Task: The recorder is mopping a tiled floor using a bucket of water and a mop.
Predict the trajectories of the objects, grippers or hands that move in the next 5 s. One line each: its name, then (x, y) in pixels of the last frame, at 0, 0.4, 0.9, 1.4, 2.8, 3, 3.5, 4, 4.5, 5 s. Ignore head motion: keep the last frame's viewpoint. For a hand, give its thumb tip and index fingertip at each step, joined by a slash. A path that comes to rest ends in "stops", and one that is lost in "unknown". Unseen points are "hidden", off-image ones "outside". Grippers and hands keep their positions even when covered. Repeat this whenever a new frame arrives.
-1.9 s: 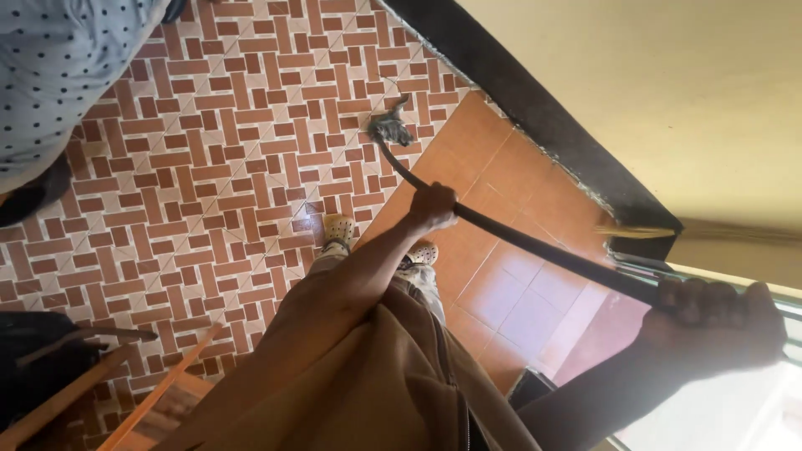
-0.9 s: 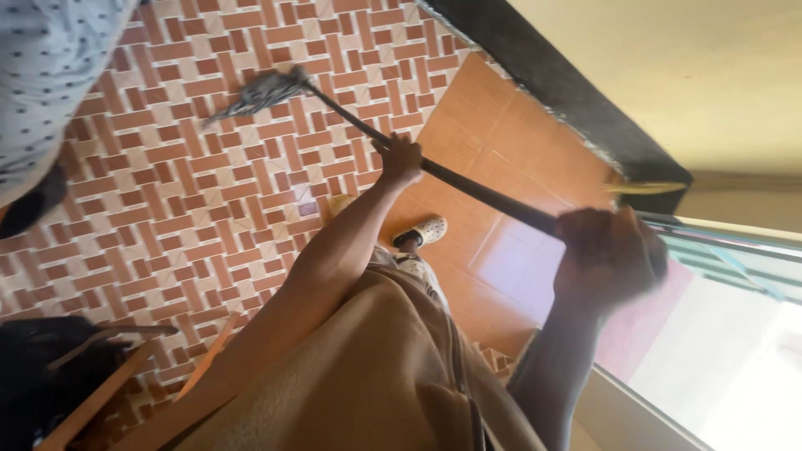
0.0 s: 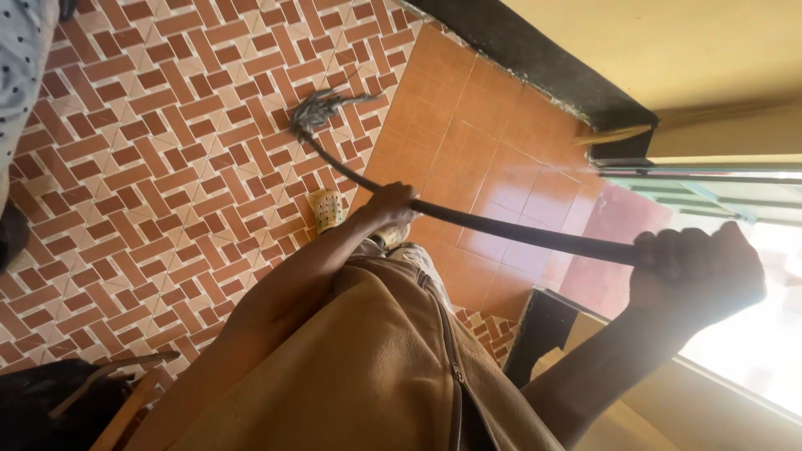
string mop with long dark handle: (429, 209) (417, 144) (360, 156) (398, 212) (346, 194) (234, 186) (297, 174) (427, 211) (285, 178) (311, 183)
left hand: (418, 208)/(410, 213) (395, 139)/(396, 140) (356, 138)/(340, 150) (378, 202)/(365, 194) (341, 190)/(338, 184) (249, 181)/(231, 165) (307, 157)/(294, 152) (423, 200)/(422, 199) (284, 173)/(275, 170) (303, 170)/(291, 161)
right hand: (732, 236)/(715, 276) (660, 209)/(626, 217) (637, 174)/(660, 147) (614, 194)/(609, 153) (574, 245)/(562, 248) (386, 192)/(378, 196) (409, 216)/(391, 214) (645, 290)/(620, 298) (459, 206)/(455, 204) (441, 215)/(428, 214)

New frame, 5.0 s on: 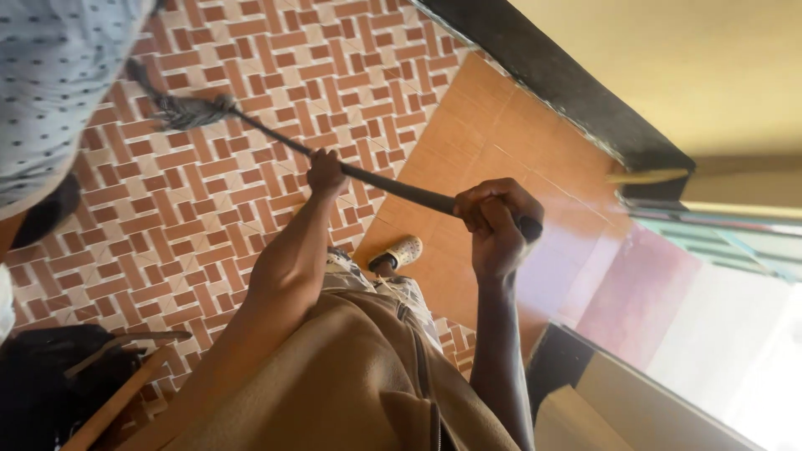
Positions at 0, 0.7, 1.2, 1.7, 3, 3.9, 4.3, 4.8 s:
string mop with long dark handle: (360, 174) (450, 210) (263, 189) (387, 190) (307, 216) (392, 214) (318, 260) (464, 220)
left hand: (347, 169)/(337, 159) (439, 202)/(429, 206) (264, 180)/(257, 183) (371, 177)/(363, 173) (308, 212)/(298, 212) (385, 214)/(377, 215) (307, 255)/(291, 253) (442, 211)/(437, 205)
right hand: (491, 203)/(480, 199) (697, 248)/(685, 261) (373, 169)/(356, 170) (548, 218)/(543, 214) (448, 181)/(437, 179) (678, 236)/(664, 251) (439, 207)/(427, 211) (673, 277)/(661, 290)

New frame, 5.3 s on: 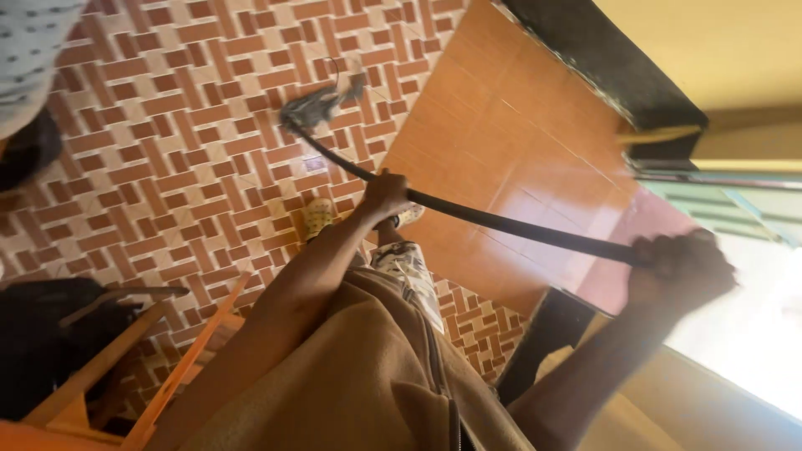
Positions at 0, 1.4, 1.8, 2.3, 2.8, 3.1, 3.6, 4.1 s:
string mop with long dark handle: (424, 199) (412, 198) (294, 220) (447, 180) (411, 210) (317, 210) (480, 147) (480, 219)
left hand: (407, 194)/(402, 192) (404, 201)/(393, 201) (292, 227)/(294, 221) (435, 178)/(436, 176) (395, 211)/(395, 210) (311, 214)/(310, 212) (460, 152)/(456, 151) (464, 218)/(459, 218)

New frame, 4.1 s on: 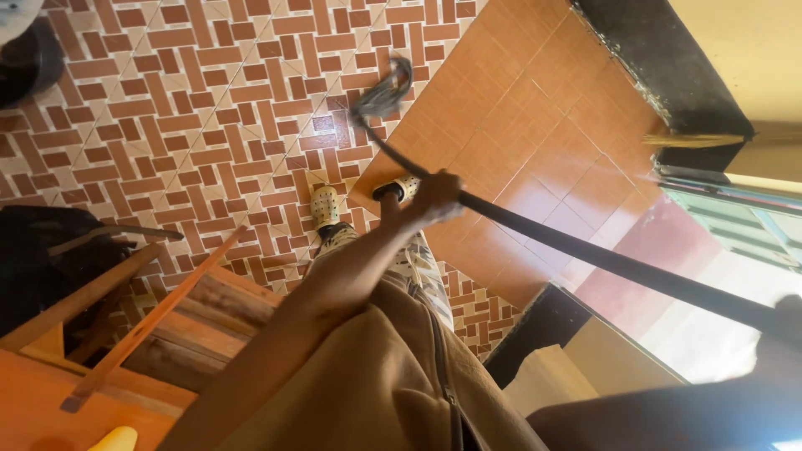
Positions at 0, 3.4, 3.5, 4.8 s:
string mop with long dark handle: (476, 204) (548, 66) outside outside
left hand: (459, 201)/(453, 200) (541, 49)/(540, 48) (525, 27)/(527, 16) outside

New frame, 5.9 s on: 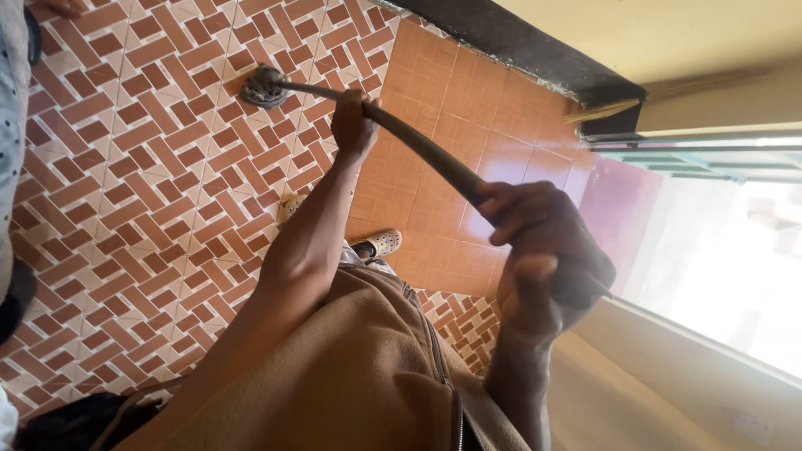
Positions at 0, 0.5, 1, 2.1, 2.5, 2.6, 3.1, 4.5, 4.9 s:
string mop with long dark handle: (390, 123) (339, 123) (335, 183) (415, 192) (339, 187) (350, 168) (512, 187) (363, 28) (485, 100)
left hand: (381, 102)/(370, 105) (333, 112)/(325, 117) (328, 186)/(317, 186) (394, 189)/(391, 188) (319, 174)/(307, 185) (321, 156)/(309, 163) (463, 171)/(466, 169) (331, 51)/(310, 30) (450, 110)/(442, 91)
right hand: (548, 273)/(513, 245) (604, 168)/(575, 195) (550, 148)/(546, 177) (682, 253)/(643, 289) (526, 175)/(522, 210) (528, 164)/(526, 203) (676, 270)/(651, 299) (517, 4)/(506, 50) (650, 120)/(621, 158)

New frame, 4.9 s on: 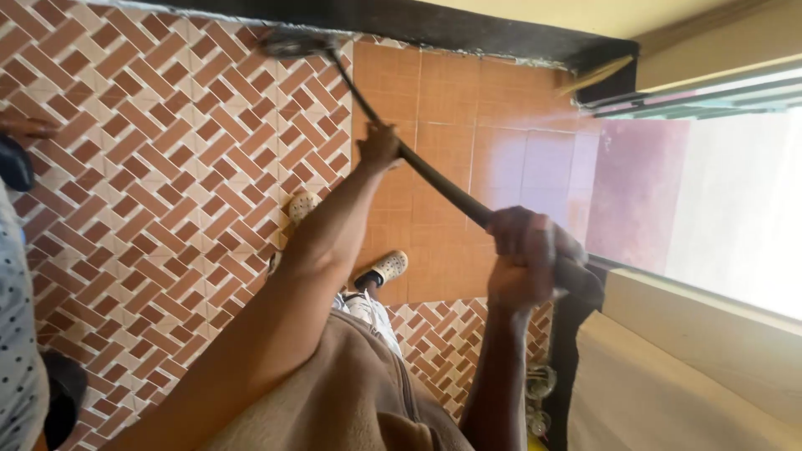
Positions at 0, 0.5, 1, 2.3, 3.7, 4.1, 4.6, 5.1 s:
string mop with long dark handle: (415, 162) (489, 224) (349, 203) (353, 176) (585, 167) (555, 128) (607, 180) (561, 180)
left hand: (404, 151)/(391, 134) (455, 208)/(454, 204) (326, 193)/(313, 195) (337, 177)/(328, 181) (518, 159)/(504, 160) (496, 131)/(485, 138) (548, 195)/(550, 191) (513, 188)/(500, 195)
right hand: (542, 219)/(522, 262) (731, 322)/(703, 360) (508, 207)/(502, 238) (570, 169)/(561, 209) outside (767, 143)/(754, 178) outside outside

